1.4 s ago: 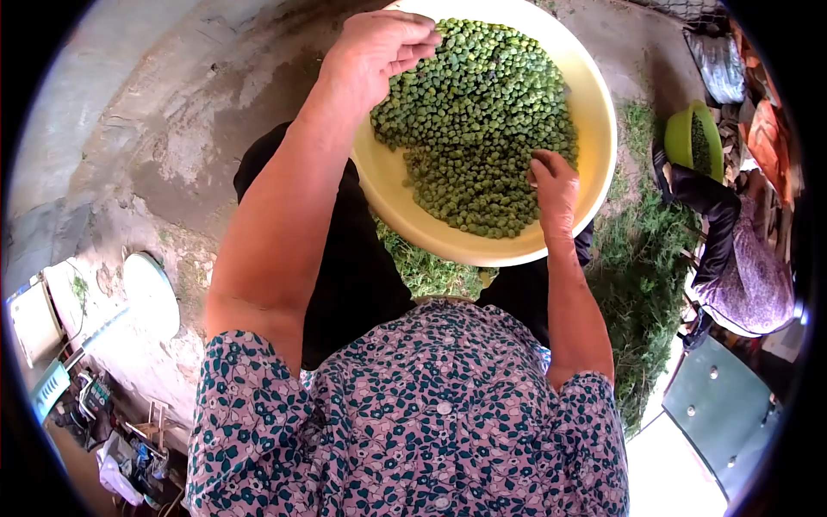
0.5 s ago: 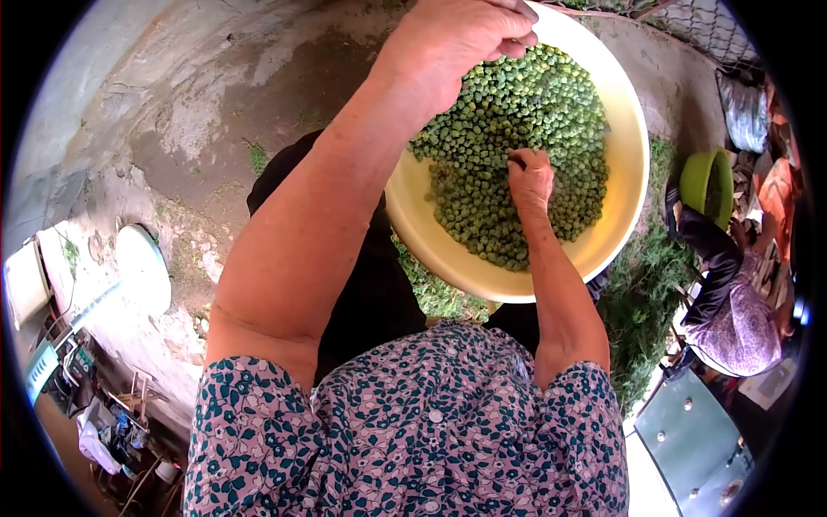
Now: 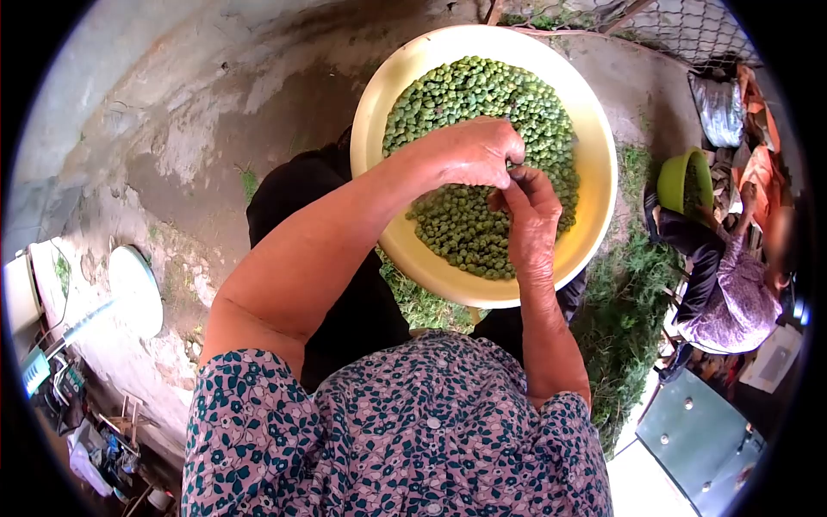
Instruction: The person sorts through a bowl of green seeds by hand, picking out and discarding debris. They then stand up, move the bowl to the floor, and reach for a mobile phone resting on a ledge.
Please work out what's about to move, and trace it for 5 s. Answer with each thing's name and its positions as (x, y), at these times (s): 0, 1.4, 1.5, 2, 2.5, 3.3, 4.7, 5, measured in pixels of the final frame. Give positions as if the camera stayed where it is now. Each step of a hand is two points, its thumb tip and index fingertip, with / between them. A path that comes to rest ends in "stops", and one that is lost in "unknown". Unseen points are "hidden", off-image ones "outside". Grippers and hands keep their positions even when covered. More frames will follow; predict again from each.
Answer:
left hand: (502, 172)/(509, 163) (510, 123)/(504, 113) (509, 120)/(503, 111) (495, 93)/(490, 79) (497, 80)/(489, 69) (525, 153)/(518, 142) (476, 105)/(466, 104) (475, 106)/(465, 108)
right hand: (508, 179)/(507, 175) (534, 196)/(531, 186) (526, 192)/(523, 184) (530, 150)/(534, 141) (507, 141)/(508, 131) (537, 142)/(529, 139) (485, 227)/(487, 216) (459, 223)/(464, 217)

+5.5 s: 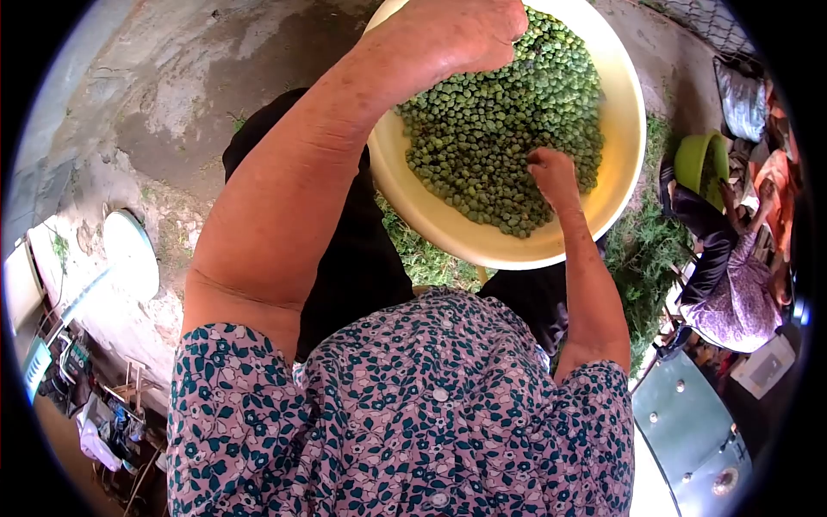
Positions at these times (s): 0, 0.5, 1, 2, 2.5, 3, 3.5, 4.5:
yellow basin of green seeds: (504, 124) (504, 124) (504, 124) (504, 124) (504, 124) (504, 124) (511, 111) (502, 106)
left hand: (503, 40)/(488, 39) (502, 44)/(489, 41) (499, 56)/(484, 50) (475, 158)/(489, 149) (456, 16)/(456, 10) (396, 24)/(373, 21) (382, 32)/(373, 31) (382, 78)/(360, 65)
right hand: (532, 164)/(530, 154) (520, 155)/(524, 149) (504, 209)/(503, 200) (595, 249)/(600, 240) (592, 191)/(590, 187) (553, 163)/(561, 172) (516, 143)/(539, 151) (608, 228)/(620, 221)

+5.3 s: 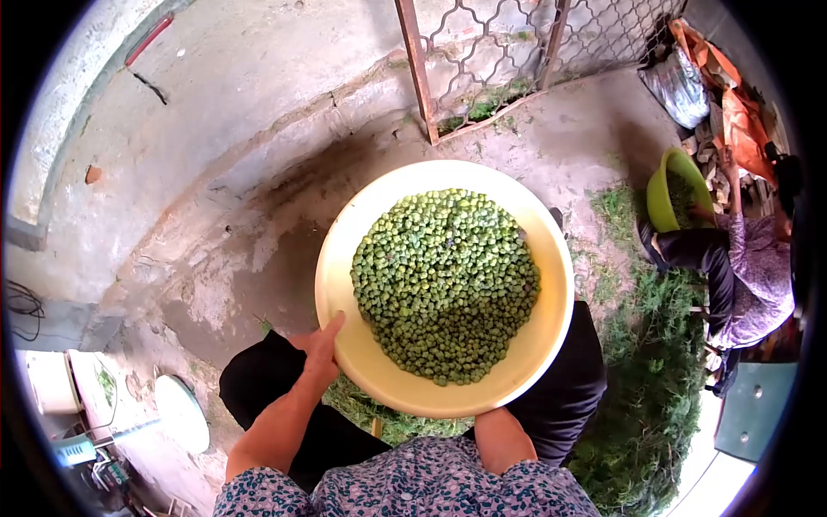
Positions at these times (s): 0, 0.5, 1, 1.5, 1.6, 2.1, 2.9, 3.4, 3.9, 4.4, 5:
yellow basin of green seeds: (445, 288) (442, 282) (442, 281) (441, 279) (442, 278) (438, 312) (445, 295) stops
left hand: (344, 319)/(343, 315) (346, 332)/(350, 321) (358, 353)/(349, 333) (386, 373)/(380, 354) (385, 373)/(384, 359) (389, 388)/(381, 375) (364, 400)/(360, 385) (358, 411)/(354, 395) (390, 394)/(389, 383) (411, 398)/(409, 382) (475, 425)/(474, 411)
right hand: (491, 349)/(478, 339) (489, 336)/(478, 328) (482, 336)/(473, 326) (484, 328)/(476, 319) (483, 335)/(476, 327) (460, 462)/(460, 449) (571, 460)/(568, 450) (520, 447)/(513, 439) (594, 441)/(592, 430) (578, 448)/(574, 447) (482, 488)/(483, 485)

